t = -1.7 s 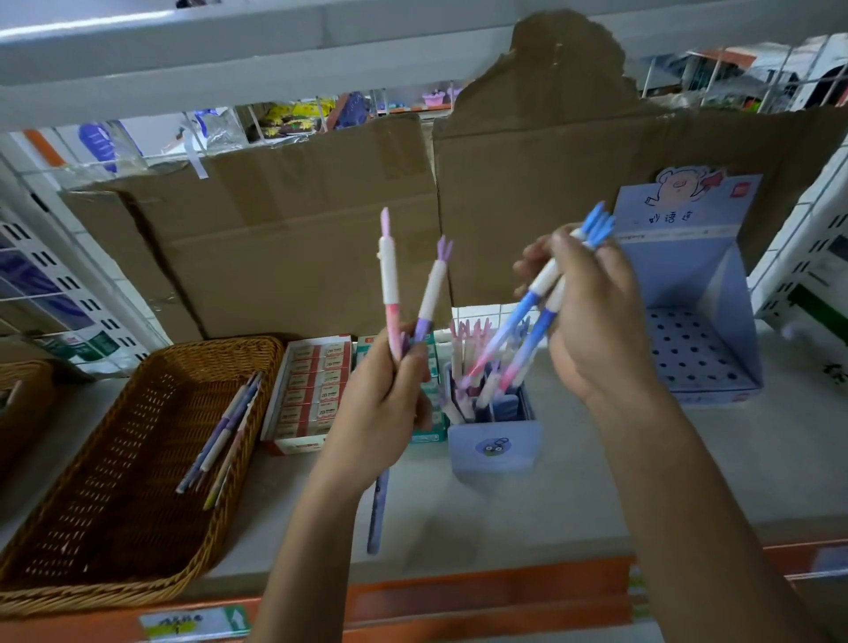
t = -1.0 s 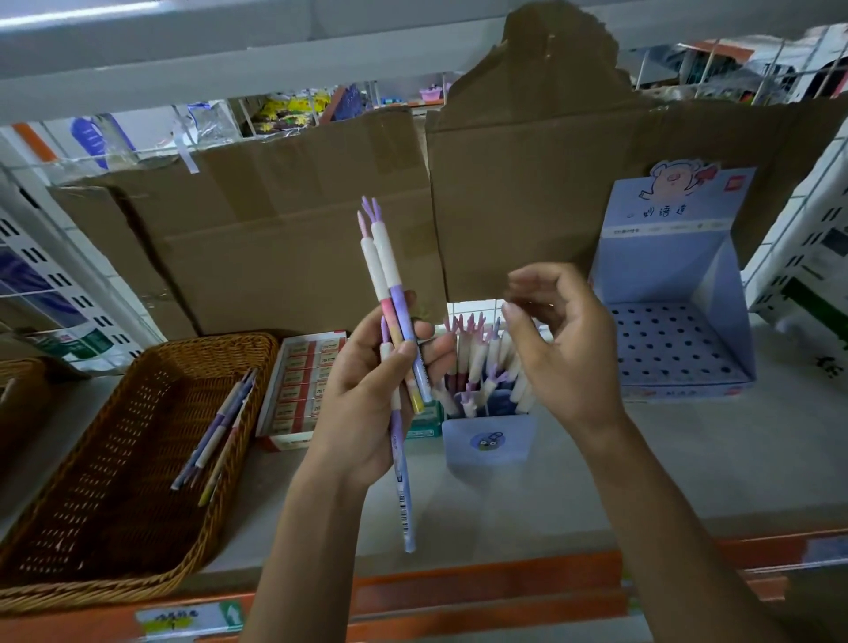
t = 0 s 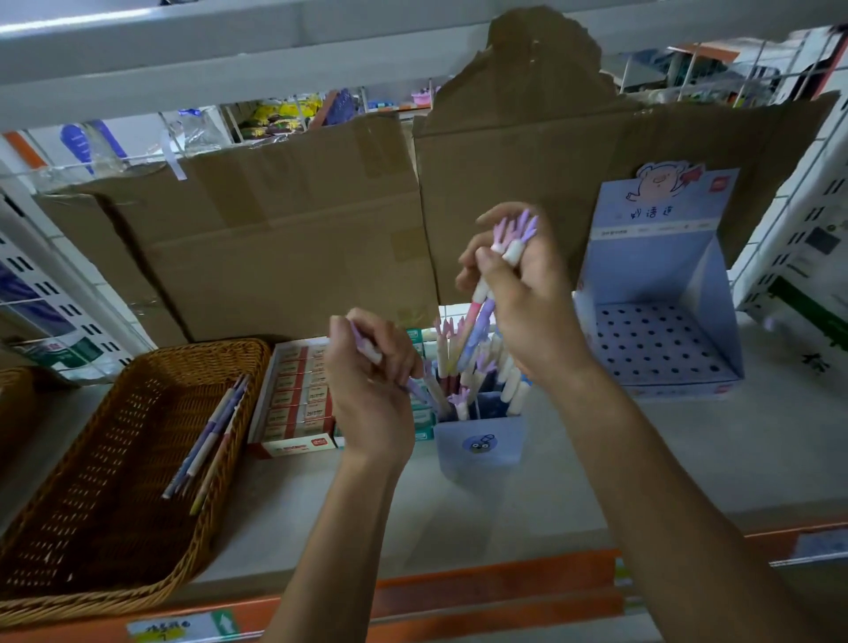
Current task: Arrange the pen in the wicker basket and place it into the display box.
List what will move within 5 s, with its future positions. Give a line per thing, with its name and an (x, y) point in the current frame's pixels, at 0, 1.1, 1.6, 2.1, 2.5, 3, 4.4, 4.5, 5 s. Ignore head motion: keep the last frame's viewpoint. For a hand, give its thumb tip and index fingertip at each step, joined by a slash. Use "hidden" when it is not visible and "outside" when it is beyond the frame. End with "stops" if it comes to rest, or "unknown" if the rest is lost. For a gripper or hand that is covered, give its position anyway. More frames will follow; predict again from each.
small bunch of antler pens: (209, 440) (209, 440) (213, 433) (186, 410) (171, 355) (285, 332) (469, 361) hidden hidden
purple and blue antler pen: hidden hidden hidden (192, 393) (167, 338) (298, 319) (413, 302) (414, 300) (443, 321)
pink antler pen: hidden hidden hidden hidden (165, 372) (267, 346) (389, 330) (391, 328) (411, 319)
left hand: (350, 312)/(394, 356) (272, 367)/(267, 350) (223, 453)/(186, 443) (183, 438)/(171, 442) (183, 392)/(190, 396) (294, 366)/(316, 362) (397, 331)/(420, 362) (398, 331)/(424, 358) (420, 337)/(458, 333)
right hand: (483, 252)/(476, 227) (320, 311)/(329, 304) (225, 396)/(224, 394) (223, 393)/(216, 373) (202, 362)/(209, 349) (312, 321)/(314, 284) (445, 334)/(438, 289) (430, 351)/(439, 338) (461, 337)/(438, 312)

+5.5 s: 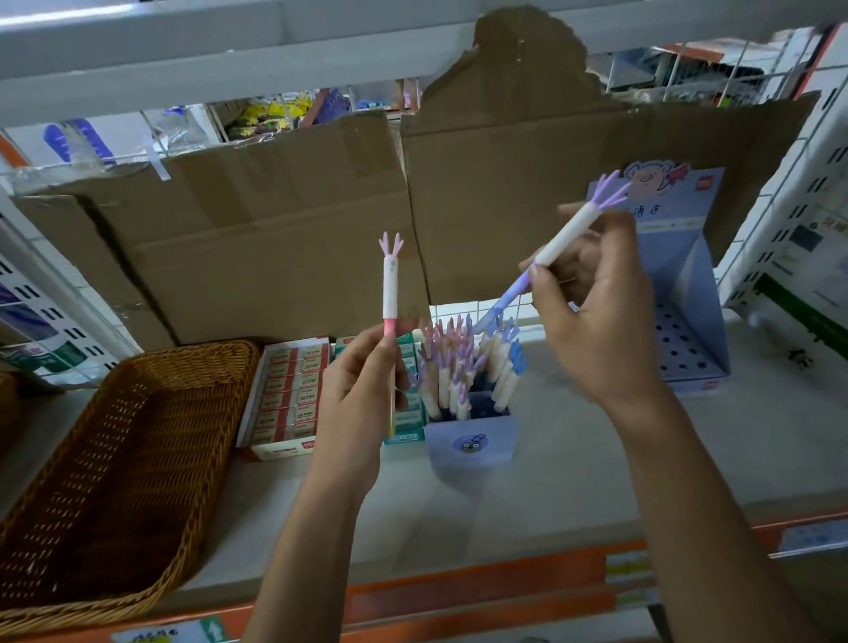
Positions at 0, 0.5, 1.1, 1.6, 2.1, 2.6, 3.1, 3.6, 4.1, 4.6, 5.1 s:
purple and blue antler pen: (546, 259) (441, 360) hidden hidden hidden hidden hidden hidden hidden hidden hidden
pink antler pen: (390, 329) (386, 329) (426, 263) (447, 296) (429, 352) hidden hidden hidden hidden hidden hidden
small blue pen holder box: (470, 430) (470, 430) (470, 430) (470, 430) (470, 430) (467, 426) (462, 356) (457, 337) stops
brown wicker basket: (122, 484) (122, 484) (122, 484) (122, 484) (122, 484) (122, 484) (122, 484) (122, 484) (162, 462) (96, 471) outside
left hand: (390, 333)/(426, 326) (396, 340)/(419, 326) (429, 280)/(439, 251) (443, 319)/(449, 299) (429, 440)/(441, 365) (473, 434)/(426, 408) (467, 362)/(423, 332) (425, 356)/(393, 319) (80, 535)/(65, 502) outside outside
right hand: (532, 261)/(555, 206) (446, 348)/(422, 297) (427, 247)/(452, 118) (438, 275)/(422, 218) (443, 327)/(431, 330) (541, 336)/(521, 308) (487, 363)/(493, 320) (474, 378)/(489, 339) (187, 499)/(201, 457) (67, 570)/(80, 490) outside

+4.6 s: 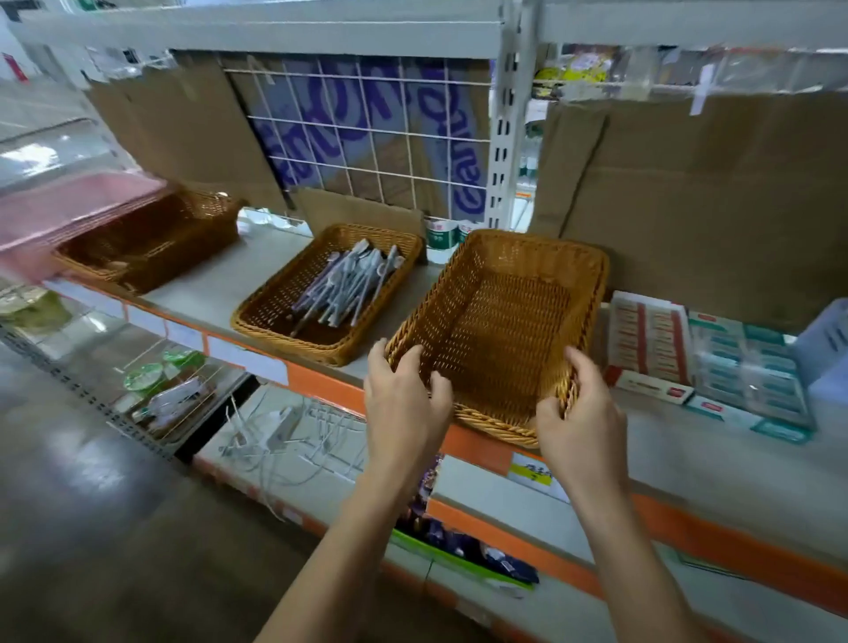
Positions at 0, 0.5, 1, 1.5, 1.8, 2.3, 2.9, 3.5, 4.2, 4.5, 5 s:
brown wicker basket: (497, 331) (296, 259) (241, 266) (258, 276) (257, 275) (265, 261) (265, 261) (265, 261) (265, 261) (265, 261) hidden
brown wicker basket: (331, 292) (331, 292) (331, 292) (331, 292) (331, 292) (377, 315) (504, 348) (525, 350) stops
bunch of pastel pens: (344, 284) (344, 284) (344, 284) (344, 284) (344, 284) (344, 284) (344, 284) (541, 329) (512, 297) (508, 250) (622, 275)
left hand: (434, 369)/(418, 342) (216, 306)/(217, 283) (146, 265)/(158, 255) (161, 276)/(162, 274) (201, 265)/(195, 254) (291, 300)/(312, 268) (443, 354)/(459, 336) (562, 351)/(529, 309) (539, 302)/(514, 285) (562, 266)/(542, 247) (713, 249)/(714, 253)
right hand: (551, 391)/(565, 340) (321, 292)/(330, 246) (219, 249)/(250, 235) (217, 280)/(244, 274) (258, 272)/(279, 260) (360, 335)/(369, 336) (546, 377)/(554, 375) (585, 338)/(594, 307) (594, 319)/(580, 308) (636, 327)/(625, 306) (717, 328)/(734, 306)

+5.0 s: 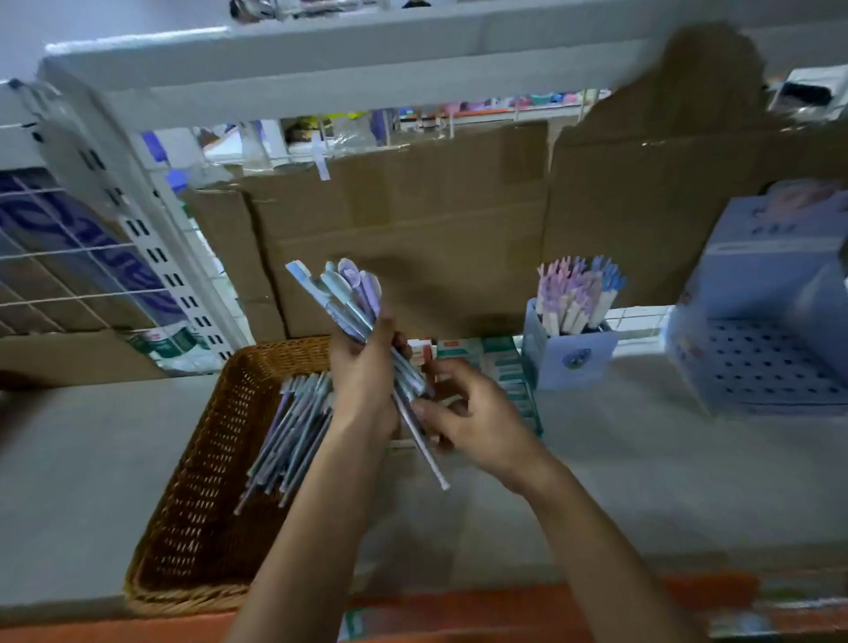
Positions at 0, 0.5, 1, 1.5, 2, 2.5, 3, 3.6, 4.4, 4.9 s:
bunch of pastel pens: (364, 331) (532, 298) (597, 324) (588, 338) (614, 330) (643, 345) (638, 342) (626, 332) (627, 338) (628, 339)
blue display box with pig cartoon: (768, 312) (768, 312) (781, 311) (754, 335) (790, 335) stops
purple pen with oval cap: hidden hidden hidden (773, 333) outside outside outside outside stops
purple pen with oval cap: hidden hidden hidden (691, 312) (726, 310) (739, 329) (740, 326) (815, 307) (805, 308) (804, 308)
left hand: (387, 311)/(387, 316) (616, 288)/(610, 276) (701, 330)/(692, 319) (691, 343)/(703, 328) (724, 339)/(731, 317) (736, 354)/(751, 330) (739, 354)/(738, 337) (730, 340)/(734, 339) (725, 346)/(730, 340) (725, 346)/(738, 341)
right hand: (405, 398)/(408, 373) (636, 350)/(648, 326) (685, 369)/(700, 340) (689, 386)/(678, 392) (821, 272)/outside (836, 277)/outside (798, 297)/(806, 295) (824, 265)/outside (804, 277)/(826, 263) (801, 275)/(827, 260)

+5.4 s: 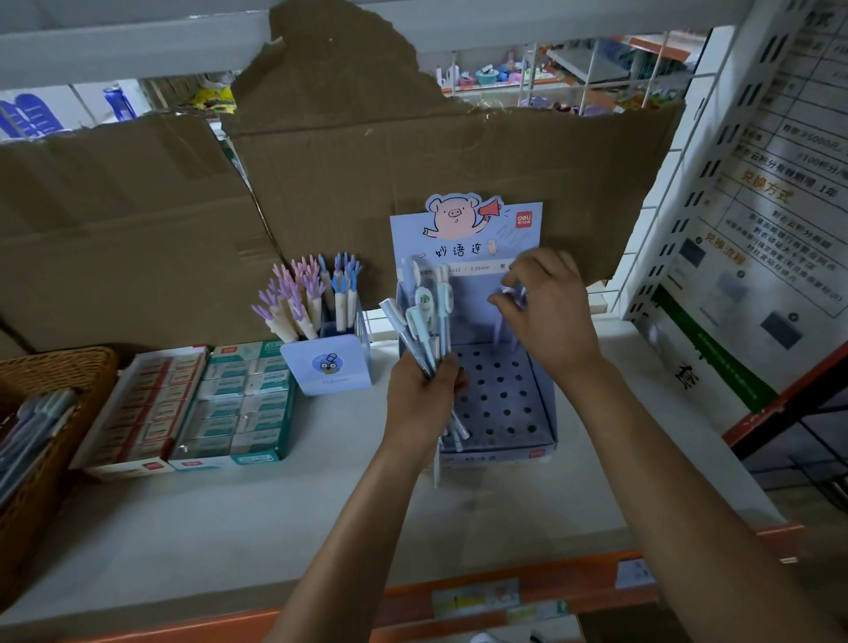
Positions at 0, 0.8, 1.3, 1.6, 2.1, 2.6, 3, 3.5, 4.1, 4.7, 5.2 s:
bunch of pastel pens: (425, 337) (417, 336) (401, 331) (398, 330) (403, 330) (417, 330) (412, 333) (381, 318) (383, 325) (399, 322) (347, 311)
white pen with oval cap: hidden (459, 308) (488, 300) (485, 305) (488, 308) (473, 324) stops
pale green pen with oval cap: hidden hidden hidden hidden hidden (445, 302) (454, 301) (464, 300) (455, 314) (452, 320) (449, 326)
pale blue pen with oval cap: hidden hidden hidden hidden hidden hidden hidden hidden hidden (425, 318) (434, 297)
left hand: (447, 352)/(455, 348) (455, 356)/(446, 338) (439, 341)/(437, 336) (435, 343)/(439, 338) (432, 342)/(440, 334) (446, 338)/(453, 336) (452, 334)/(453, 338) (391, 325)/(386, 329) (396, 337)/(390, 332) (430, 329)/(435, 317) (374, 317)/(380, 305)
right hand: (501, 302)/(514, 293) (467, 274)/(470, 256) (497, 264)/(493, 244) (496, 269)/(494, 249) (501, 273)/(502, 254) (493, 280)/(488, 255) (458, 274)/(458, 251) (471, 262)/(470, 243) (458, 286)/(462, 272) (424, 297)/(424, 272) (459, 254)/(459, 232)

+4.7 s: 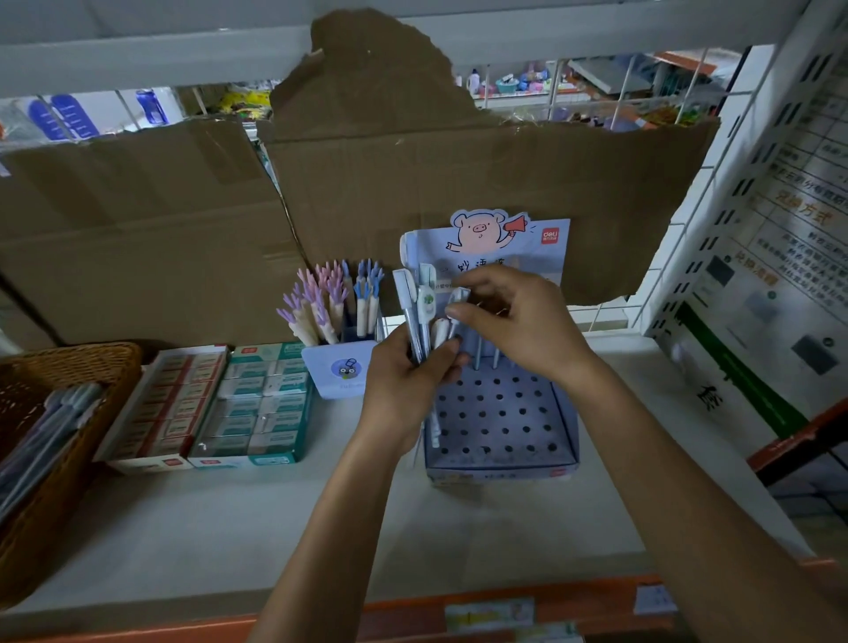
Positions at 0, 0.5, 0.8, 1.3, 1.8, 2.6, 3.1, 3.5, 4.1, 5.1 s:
bunch of pastel pens: (423, 331) (370, 318) (372, 321) (390, 329) (395, 328) (413, 333) (402, 333) (379, 327) (378, 328) (474, 333)
pale blue pen with oval cap: (449, 329) (459, 308) (476, 300) (469, 320) (468, 324) (463, 333) (460, 339) (460, 339) (460, 339) hidden
white pen with oval cap: hidden hidden hidden hidden hidden (434, 340) (437, 348) (449, 310) (445, 319) (443, 327)
pale green pen with oval cap: hidden hidden hidden hidden hidden (431, 303) (423, 305) (397, 300) (394, 310) (510, 336)
left hand: (452, 339)/(458, 327) (397, 325)/(403, 313) (393, 323)/(400, 320) (413, 333)/(419, 333) (416, 332)/(424, 333) (438, 340)/(443, 329) (424, 334)/(441, 332) (401, 328)/(415, 331) (394, 334)/(405, 331) (493, 332)/(517, 331)
right hand: (449, 307)/(450, 282) (486, 265)/(486, 243) (496, 263)/(493, 241) (479, 283)/(477, 264) (475, 288)/(475, 273) (434, 315)/(433, 300) (459, 302)/(447, 285) (470, 261)/(473, 239) (449, 283)/(451, 268) (528, 294)/(536, 262)

